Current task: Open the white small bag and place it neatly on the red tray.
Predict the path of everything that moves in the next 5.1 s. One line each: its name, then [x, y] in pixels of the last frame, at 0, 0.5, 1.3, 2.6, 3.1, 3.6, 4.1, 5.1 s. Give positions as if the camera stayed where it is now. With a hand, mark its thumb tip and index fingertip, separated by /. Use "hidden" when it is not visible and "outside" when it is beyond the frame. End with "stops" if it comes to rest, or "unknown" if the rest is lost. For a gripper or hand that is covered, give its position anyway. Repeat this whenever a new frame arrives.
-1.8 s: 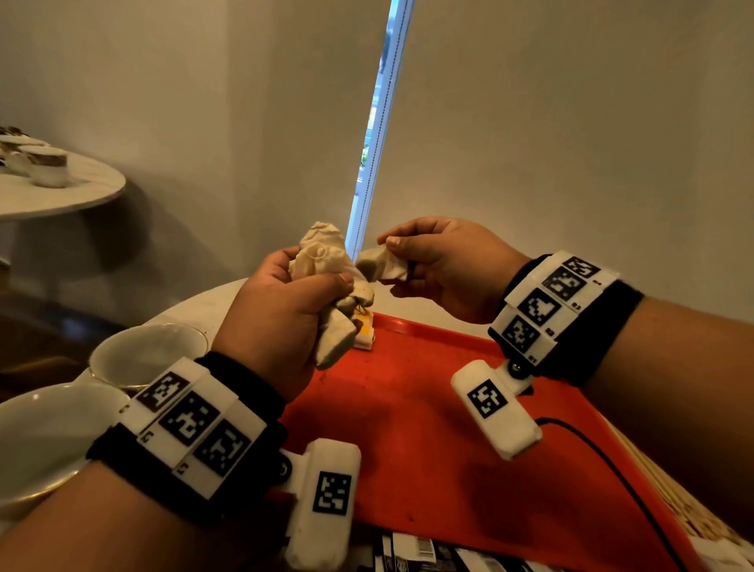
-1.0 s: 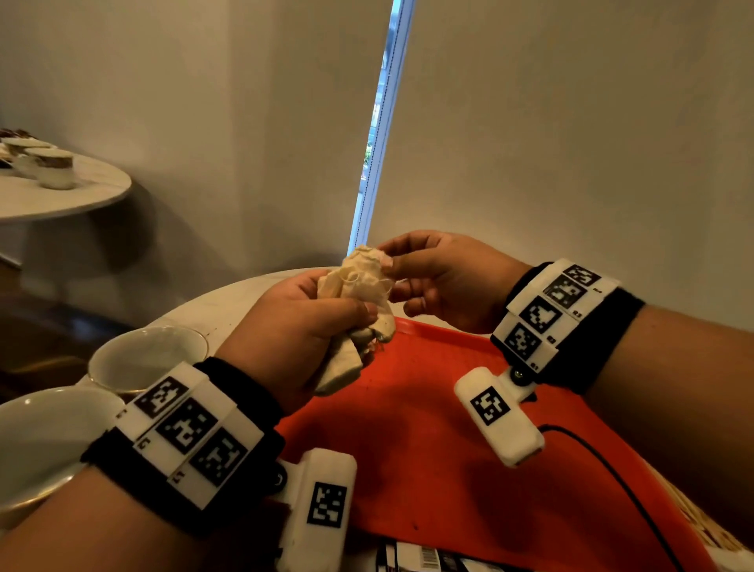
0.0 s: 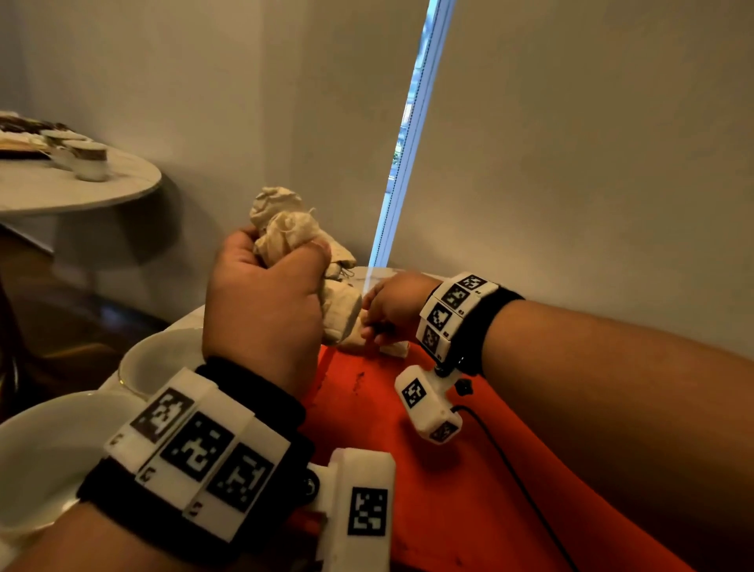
bunch of white tea bags: [303, 254] [308, 258] [364, 292] [335, 288] [298, 259] [305, 263] [308, 264] [377, 324]
white tea bag: hidden hidden [394, 280] [426, 290] [362, 330] [362, 331] hidden hidden
left hand: [322, 238]/[304, 219] [330, 240]/[308, 222] [383, 273]/[371, 257] [355, 263]/[335, 248] [325, 224]/[291, 216] [326, 234]/[295, 222] [328, 235]/[301, 226] [409, 304]/[388, 269]
right hand: [374, 321]/[364, 314] [370, 296]/[368, 297] [392, 262]/[379, 258] [433, 276]/[432, 271] [381, 326]/[378, 321] [369, 310]/[370, 310] [349, 328]/[346, 335] [400, 265]/[399, 263]

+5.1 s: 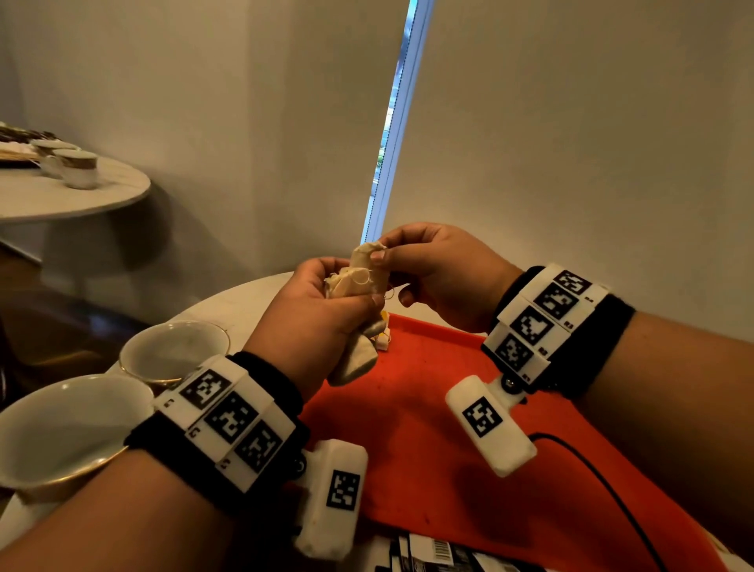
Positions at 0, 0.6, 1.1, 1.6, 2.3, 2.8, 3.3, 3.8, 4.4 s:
bunch of white tea bags: [353, 314] [351, 318] [318, 286] [284, 258] [288, 260] [289, 262] [304, 274] [349, 318] [354, 329]
white tea bag: [370, 264] [383, 267] [402, 270] [354, 326] [341, 328] [342, 328] [343, 329] hidden hidden
left hand: [382, 296]/[363, 265] [371, 300]/[364, 277] [336, 254]/[313, 235] [294, 223]/[271, 216] [297, 224]/[276, 216] [299, 224]/[277, 216] [308, 235]/[291, 228] [371, 290]/[356, 273] [383, 291]/[364, 279]
right hand: [373, 261]/[372, 259] [394, 255]/[391, 252] [415, 261]/[407, 255] [363, 321]/[359, 313] [355, 305]/[352, 304] [329, 329]/[329, 336] [346, 247]/[344, 262] [354, 271]/[347, 255] [377, 273]/[378, 270]

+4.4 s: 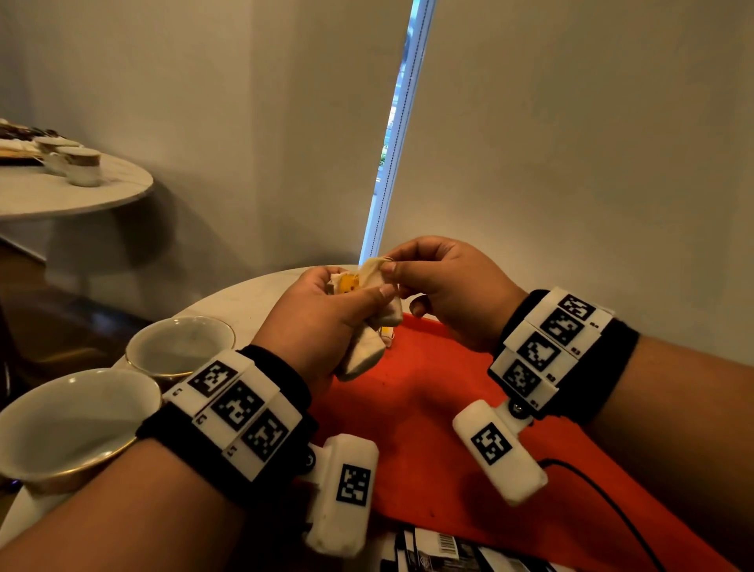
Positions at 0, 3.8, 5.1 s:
bunch of white tea bags: [359, 324] [353, 325] [324, 292]
white tea bag with yellow tag: [377, 287] [375, 277] [375, 335]
left hand: [388, 287]/[369, 275] [351, 246]/[367, 263] [315, 241]/[319, 247]
right hand: [382, 269]/[383, 266] [380, 272]/[382, 262] [384, 331]/[383, 329]

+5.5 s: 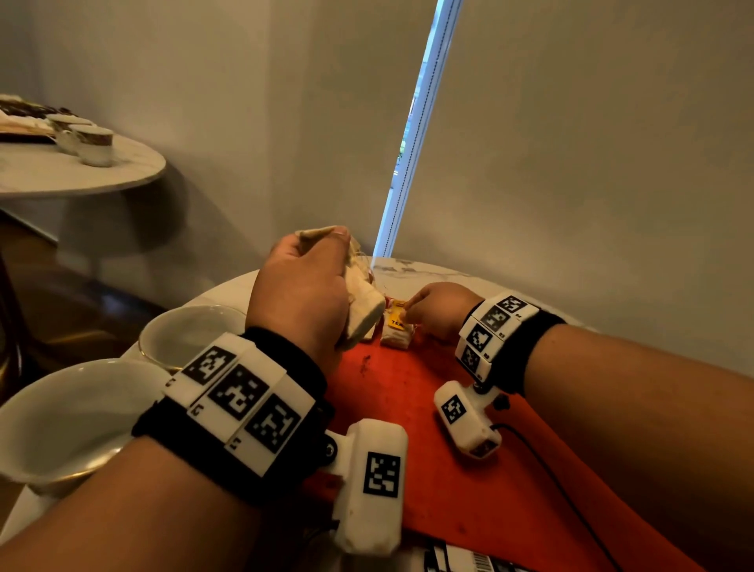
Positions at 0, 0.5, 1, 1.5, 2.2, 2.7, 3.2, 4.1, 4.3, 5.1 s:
bunch of white tea bags: [351, 284] [354, 285] [367, 297] [376, 300] [359, 285] [369, 307] [377, 311] [321, 244] stops
white tea bag: hidden hidden hidden hidden [418, 319] [434, 277] [403, 296] [407, 297] [366, 315] [357, 333]
left hand: [343, 228]/[346, 233] [343, 229]/[346, 233] [319, 195]/[361, 255] [361, 214]/[384, 246] [362, 274]/[363, 254] [363, 296]/[371, 266] [391, 294]/[396, 279] [305, 226]/[306, 208] [303, 218]/[303, 204] [311, 229]/[313, 207]
right hand: [403, 316]/[410, 319] [396, 342]/[398, 337] [400, 277]/[406, 285] [377, 324]/[369, 287] [411, 325]/[404, 301] [432, 284]/[430, 264] [397, 302]/[405, 291] [414, 297]/[415, 284] [380, 315]/[378, 298] [366, 330]/[360, 320]

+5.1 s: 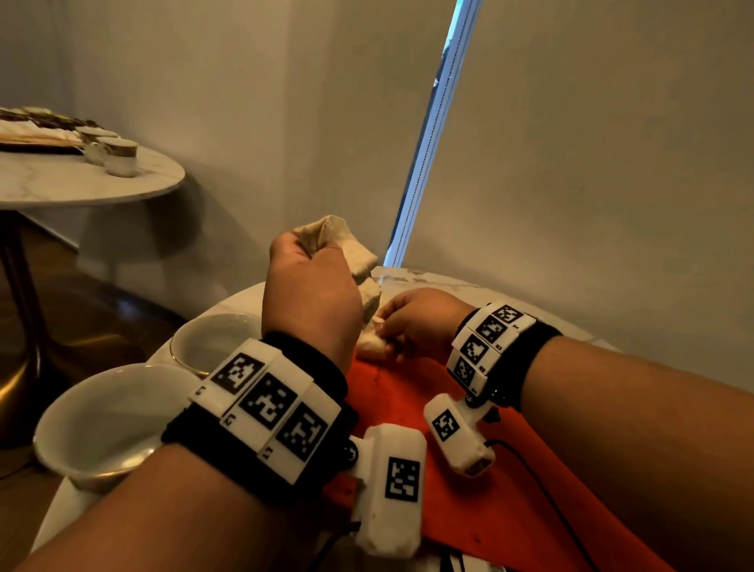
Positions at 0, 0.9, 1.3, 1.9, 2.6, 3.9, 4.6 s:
bunch of white tea bags: [345, 257] [369, 279] [390, 307] [389, 321] [361, 290] [385, 305] [399, 304]
white tea bag: hidden hidden [413, 288] [425, 308] [415, 347] [415, 354] [415, 354]
left hand: [331, 241]/[334, 221] [358, 259]/[364, 241] [400, 279]/[406, 275] [391, 299]/[405, 286] [346, 259]/[355, 243] [379, 279]/[391, 265] [401, 293]/[402, 289]
right hand: [380, 339]/[374, 330] [397, 299]/[383, 302] [404, 272]/[397, 264] [426, 298]/[426, 291] [429, 347]/[421, 336] [404, 288]/[403, 311] [404, 314]/[412, 300]

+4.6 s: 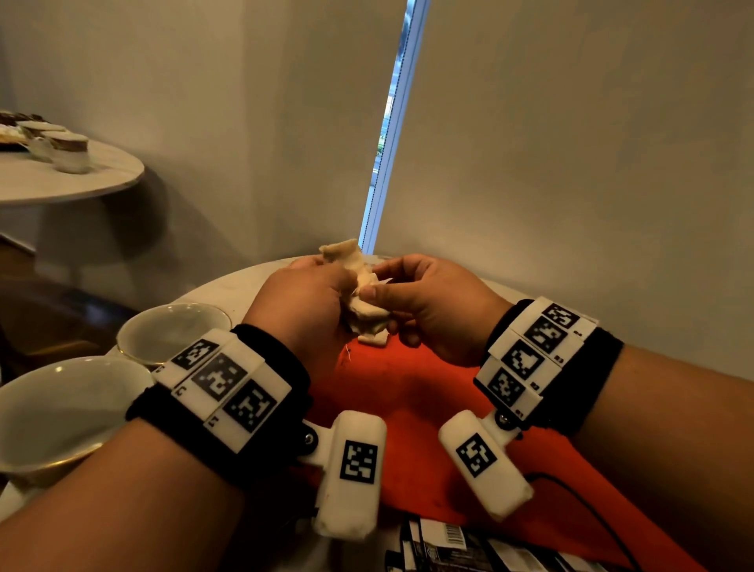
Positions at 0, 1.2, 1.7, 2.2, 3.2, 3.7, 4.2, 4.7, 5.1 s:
bunch of white tea bags: [357, 287] [368, 300] [354, 294] [352, 291] [325, 265] [335, 281] [338, 273] [337, 278] [332, 281]
white tea bag with yellow tag: hidden [380, 273] [386, 294] [390, 315] [369, 323] [372, 334] stops
white tea bag: hidden hidden hidden hidden hidden hidden [363, 274] [372, 290] [379, 304]
left hand: [357, 275]/[360, 271] [378, 282]/[381, 277] [356, 271]/[367, 275] [370, 289]/[362, 272] [338, 261]/[324, 247] [351, 263]/[345, 265] [360, 265]/[348, 250] [357, 271]/[351, 259] [357, 272]/[340, 256]
right hand: [361, 295]/[369, 282] [381, 271]/[385, 264] [398, 258]/[395, 262] [390, 307]/[383, 277] [374, 317]/[379, 316] [378, 310]/[392, 315] [362, 266]/[371, 262] [378, 288]/[373, 263] [389, 302]/[388, 276]

